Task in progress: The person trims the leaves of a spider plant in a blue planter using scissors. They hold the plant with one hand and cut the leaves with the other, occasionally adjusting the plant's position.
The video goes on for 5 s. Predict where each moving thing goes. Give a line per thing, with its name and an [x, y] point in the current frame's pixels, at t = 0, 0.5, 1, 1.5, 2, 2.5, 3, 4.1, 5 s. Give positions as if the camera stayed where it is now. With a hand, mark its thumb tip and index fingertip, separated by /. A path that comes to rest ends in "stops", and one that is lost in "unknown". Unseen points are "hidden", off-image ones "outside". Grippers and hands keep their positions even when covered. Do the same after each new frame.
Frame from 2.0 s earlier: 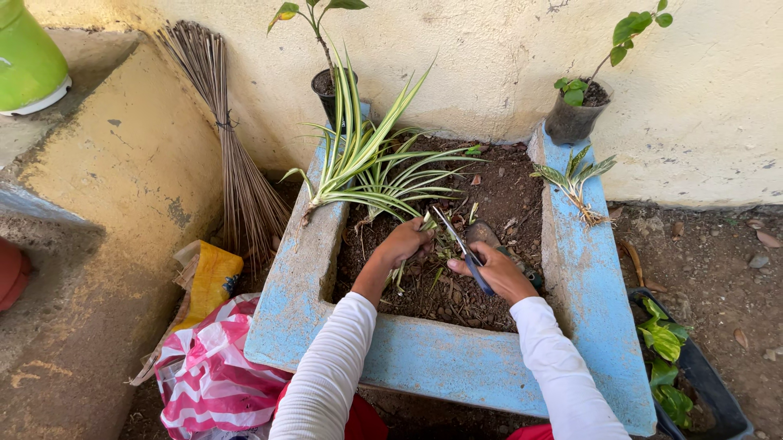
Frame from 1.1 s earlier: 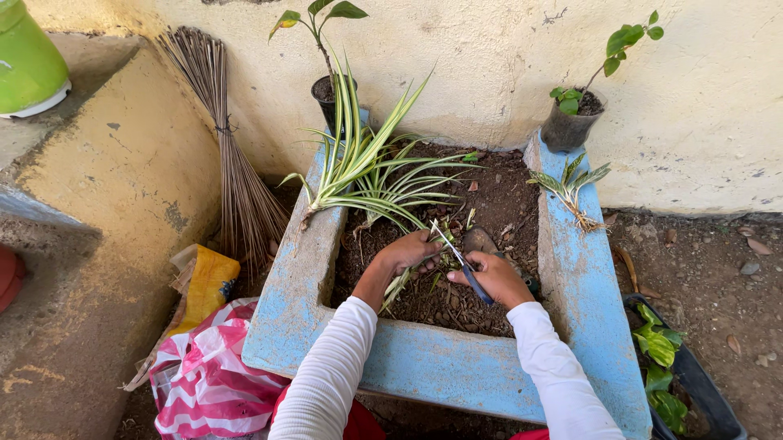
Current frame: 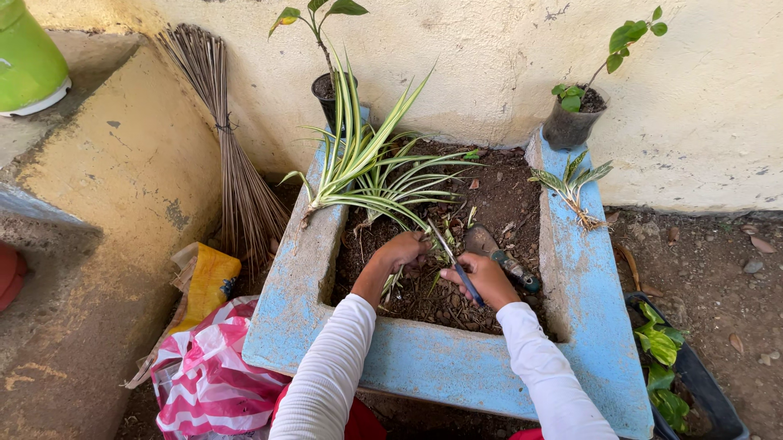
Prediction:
bunch of loose spider plant leaves: [399, 269] [405, 270] [407, 269] [401, 269] [402, 277] [408, 271] [411, 268] [421, 239] [428, 247]
left hand: [430, 245]/[431, 250] [438, 250]/[434, 255] [437, 247]/[432, 250] [435, 247]/[437, 256] [432, 251]/[431, 257] [435, 245]/[436, 254] [433, 246]/[435, 252] [419, 237]/[418, 237] [436, 252]/[437, 260]
right hand: [442, 274]/[453, 278] [442, 281]/[453, 266] [447, 278]/[459, 275] [440, 272]/[450, 273] [442, 281]/[454, 286] [443, 279]/[453, 268] [448, 279]/[461, 276] [449, 272]/[465, 265] [445, 283]/[458, 283]

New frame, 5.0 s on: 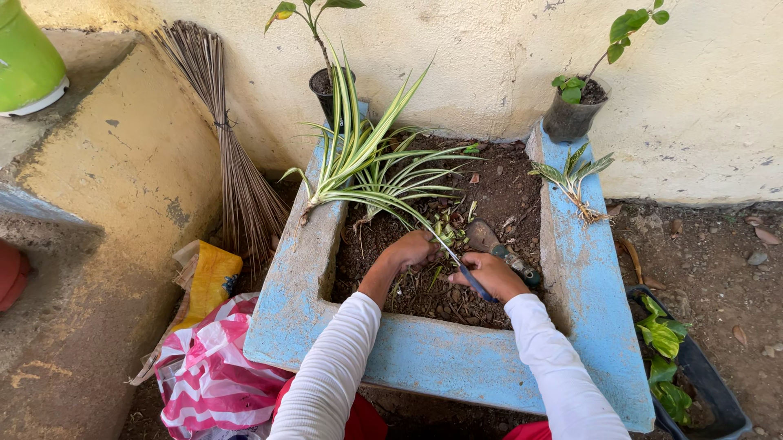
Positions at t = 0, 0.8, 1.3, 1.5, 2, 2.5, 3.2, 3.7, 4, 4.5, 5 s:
blue-handled scissors: [461, 265] [462, 266] [458, 255] [455, 254] [463, 249] [462, 246] [466, 245] [469, 243] [465, 249] [467, 244] [464, 250]
bunch of loose spider plant leaves: [431, 241] [435, 246] [432, 220] [435, 224] [429, 241] [428, 235] [445, 227] [437, 222] [446, 224] [432, 218] [445, 224]
left hand: [438, 246]/[439, 254] [441, 246]/[439, 255] [428, 220]/[429, 228] [433, 225]/[433, 222] [429, 223]/[435, 225] [431, 215]/[438, 222] [449, 229]/[452, 236] [435, 223]/[444, 231] [446, 225]/[452, 234] [428, 214]/[436, 225] [442, 228]/[448, 233]
right hand: [448, 277]/[461, 277] [454, 278]/[464, 266] [441, 264]/[453, 262] [439, 263]/[454, 262] [446, 255]/[456, 258] [446, 255]/[462, 259] [451, 248]/[459, 258] [455, 249]/[464, 259] [448, 251]/[461, 262] stops

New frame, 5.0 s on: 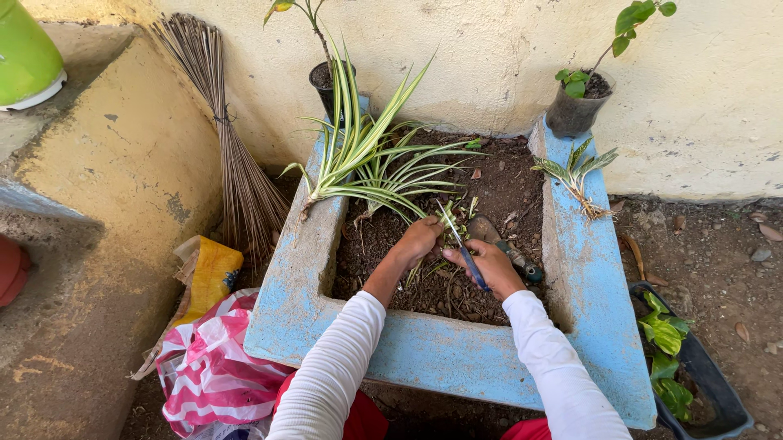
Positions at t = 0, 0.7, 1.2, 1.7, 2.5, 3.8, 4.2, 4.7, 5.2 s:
bunch of loose spider plant leaves: [443, 221] [438, 214] [435, 222] [441, 220] [437, 217] [438, 223] [432, 215] [436, 218] [425, 214]
left hand: [440, 225]/[446, 230] [435, 215]/[440, 222] [434, 222]/[439, 227] [436, 223]/[439, 226] [438, 218]/[432, 217] [437, 221]/[442, 226] [426, 213]/[430, 212] [435, 221]/[432, 218] [427, 215]/[424, 207]

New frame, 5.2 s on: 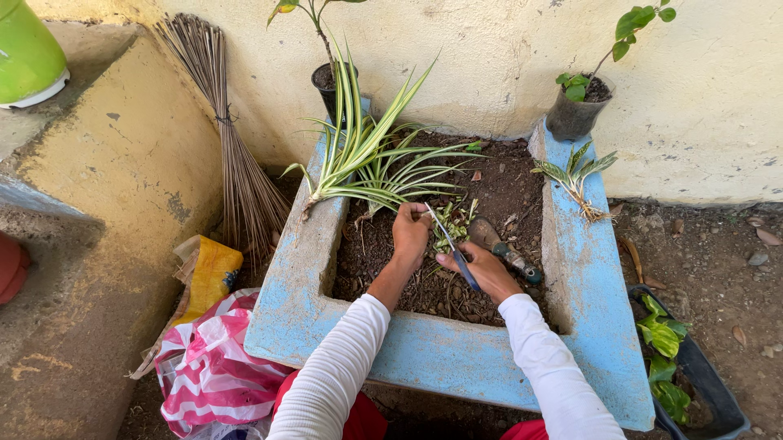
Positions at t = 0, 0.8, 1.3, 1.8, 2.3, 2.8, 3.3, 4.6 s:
blue-handled scissors: [454, 249] [457, 249] [459, 249] [466, 250] [540, 234] [580, 241] [590, 246] [594, 256]
small garden trowel: [502, 249] [502, 249] [502, 249] [502, 249] [502, 249] [502, 249] [502, 249] [461, 243]
left hand: [428, 217]/[426, 209] [429, 219]/[423, 208] [429, 220]/[423, 207] [430, 224]/[422, 205] [466, 273]/[465, 259] [463, 292]/[466, 276] [443, 266]/[442, 251] [427, 229]/[421, 205]
right hand: [441, 257]/[452, 258] [443, 254]/[454, 257] [443, 253]/[453, 261] [449, 259]/[462, 262] [528, 252]/[550, 231] [567, 258]/[593, 234] [580, 270]/[606, 241] [481, 250]/[479, 245]

